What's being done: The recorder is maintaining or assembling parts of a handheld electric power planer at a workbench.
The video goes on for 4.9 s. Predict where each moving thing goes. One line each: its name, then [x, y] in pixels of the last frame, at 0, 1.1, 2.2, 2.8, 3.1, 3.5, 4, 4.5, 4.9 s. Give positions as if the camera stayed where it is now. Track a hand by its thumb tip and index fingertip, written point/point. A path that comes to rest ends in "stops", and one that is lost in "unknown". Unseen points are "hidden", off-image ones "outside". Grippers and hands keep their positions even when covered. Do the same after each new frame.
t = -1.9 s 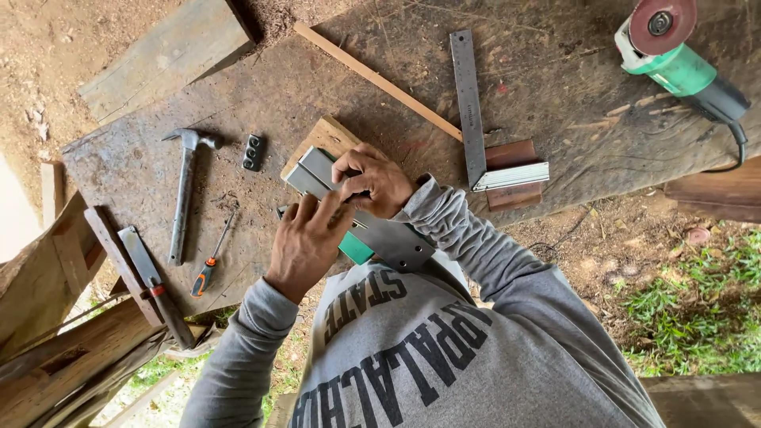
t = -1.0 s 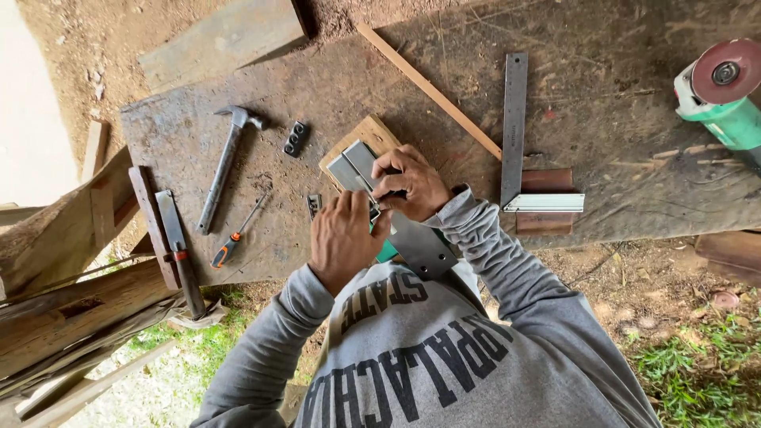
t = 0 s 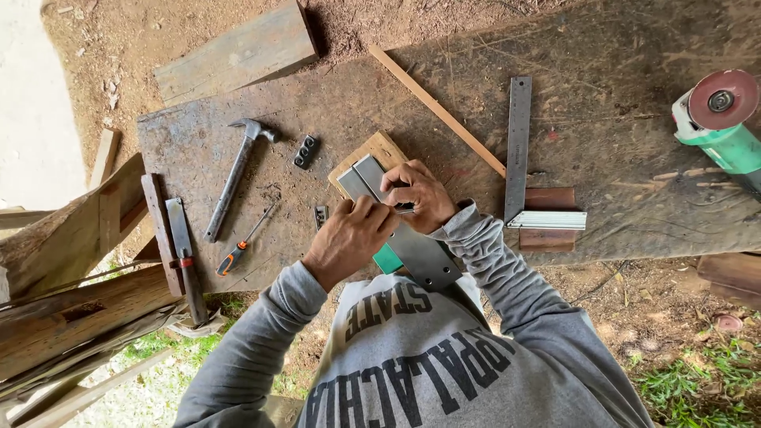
small metal T-handle wrench: [396, 212] [380, 207] [375, 222] [380, 221] [382, 220] [376, 231] [384, 228] [376, 239] [376, 231]
left hand: [380, 230]/[384, 216] [390, 216]/[371, 209] [386, 223]/[377, 218] [377, 235]/[374, 215] [377, 241]/[383, 214] [379, 241]/[369, 220] [376, 245]/[377, 229] [376, 245]/[356, 228] [371, 244]/[369, 224]
right hand: [390, 211]/[392, 206] [389, 212]/[390, 202] [381, 224]/[365, 212] [378, 221]/[378, 211] [385, 231]/[382, 219] [384, 230]/[383, 224] [384, 232]/[379, 221] stops

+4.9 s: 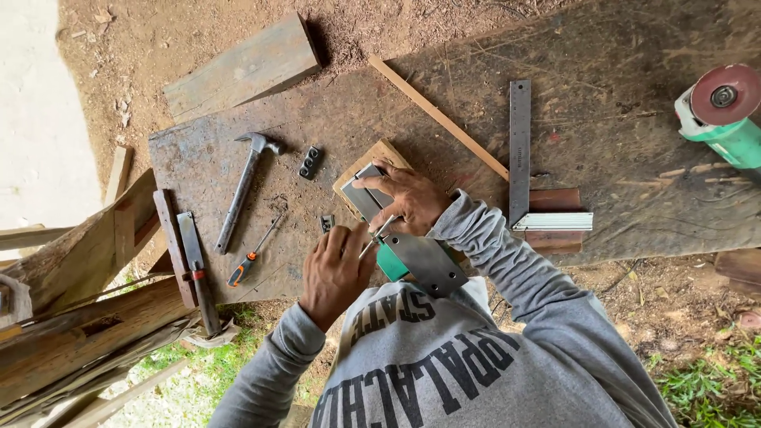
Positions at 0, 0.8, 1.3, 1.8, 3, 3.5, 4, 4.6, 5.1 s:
left hand: [371, 248]/[370, 228] [376, 245]/[376, 226] [378, 248]/[379, 221] [383, 242]/[367, 224] [374, 248]/[384, 230] [375, 242]/[377, 224] [378, 247]/[365, 234] [389, 248]/[363, 246] [383, 248]/[391, 226]

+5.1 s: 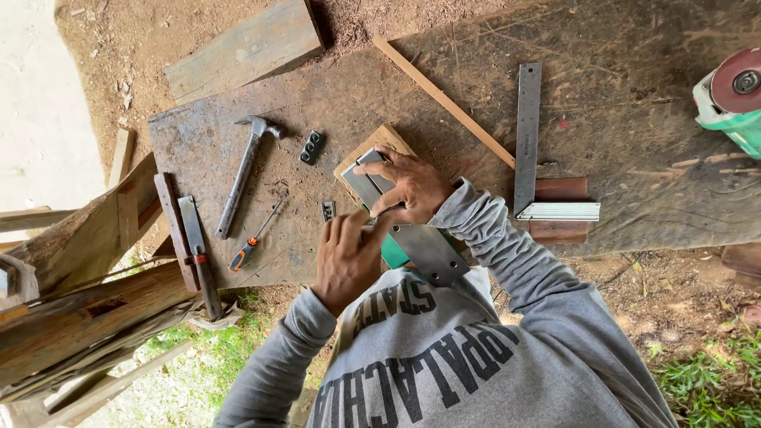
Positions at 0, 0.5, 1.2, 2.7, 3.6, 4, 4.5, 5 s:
green electric hand planer: [403, 220] [401, 222] [402, 223] [400, 192] [403, 195] [389, 188] [402, 147] [393, 146]
small metal T-handle wrench: [370, 227] [374, 205] [393, 209] [373, 214] [352, 192] [299, 183] [257, 152] [257, 152]
left hand: [381, 240]/[389, 217] [385, 226]/[384, 207] [379, 235]/[387, 217] [365, 202]/[382, 212] [363, 196]/[372, 216] [316, 194]/[309, 193] [354, 115]/[361, 44] [352, 133]/[380, 73]
right hand: [386, 226]/[380, 215] [384, 225]/[383, 214] [382, 218]/[371, 200] [420, 165]/[415, 147] [424, 167]/[419, 147] [437, 211]/[455, 185] [435, 223]/[448, 213] [430, 210]/[456, 193]

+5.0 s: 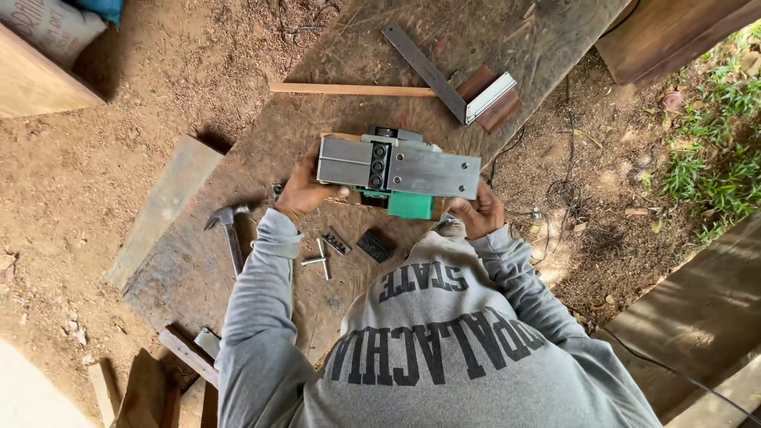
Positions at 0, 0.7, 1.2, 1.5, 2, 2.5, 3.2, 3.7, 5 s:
green electric hand planer: [395, 170] [463, 163] [490, 147] [494, 151] [497, 156] [499, 157] [506, 157] [507, 152] [509, 148]
left hand: [347, 195]/[334, 139] [451, 213]/[436, 180] [409, 160]/[437, 110] [406, 156]/[444, 98] [410, 155]/[447, 102] [410, 150]/[449, 98] [426, 141]/[457, 98] [424, 136]/[461, 85] [428, 129]/[459, 73]
right hand: [453, 200]/[456, 176] [526, 152]/[483, 118] [549, 153]/[508, 118] [556, 153]/[517, 109] [561, 150]/[508, 102] [566, 155]/[516, 101] [576, 159]/[530, 100] [578, 167]/[542, 103] [581, 152]/[544, 95]

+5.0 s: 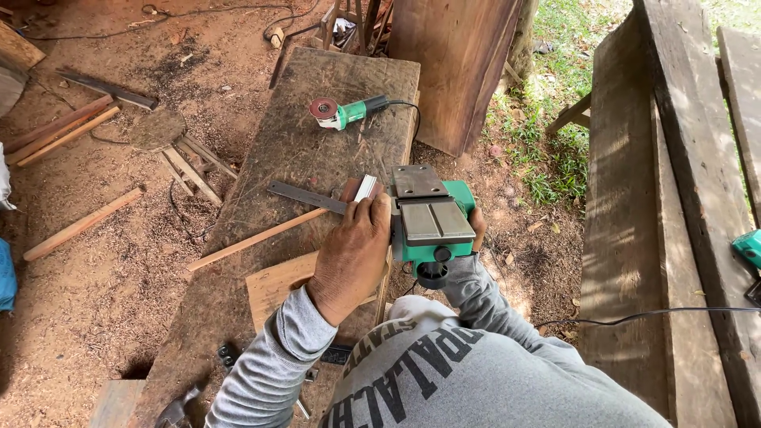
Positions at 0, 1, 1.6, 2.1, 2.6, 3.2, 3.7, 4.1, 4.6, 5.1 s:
left hand: [376, 234]/[378, 190] [378, 240]/[378, 195] [378, 241]/[378, 203] [379, 242]/[382, 204] [381, 248]/[382, 198] [382, 242]/[381, 204] [387, 246]/[383, 199] [382, 232]/[384, 198] [379, 238]/[381, 203] [383, 244]/[382, 205]
right hand: [480, 207]/[435, 188] [481, 209]/[430, 187] [478, 212]/[440, 192] [478, 217]/[449, 198] [480, 216]/[435, 196] stops

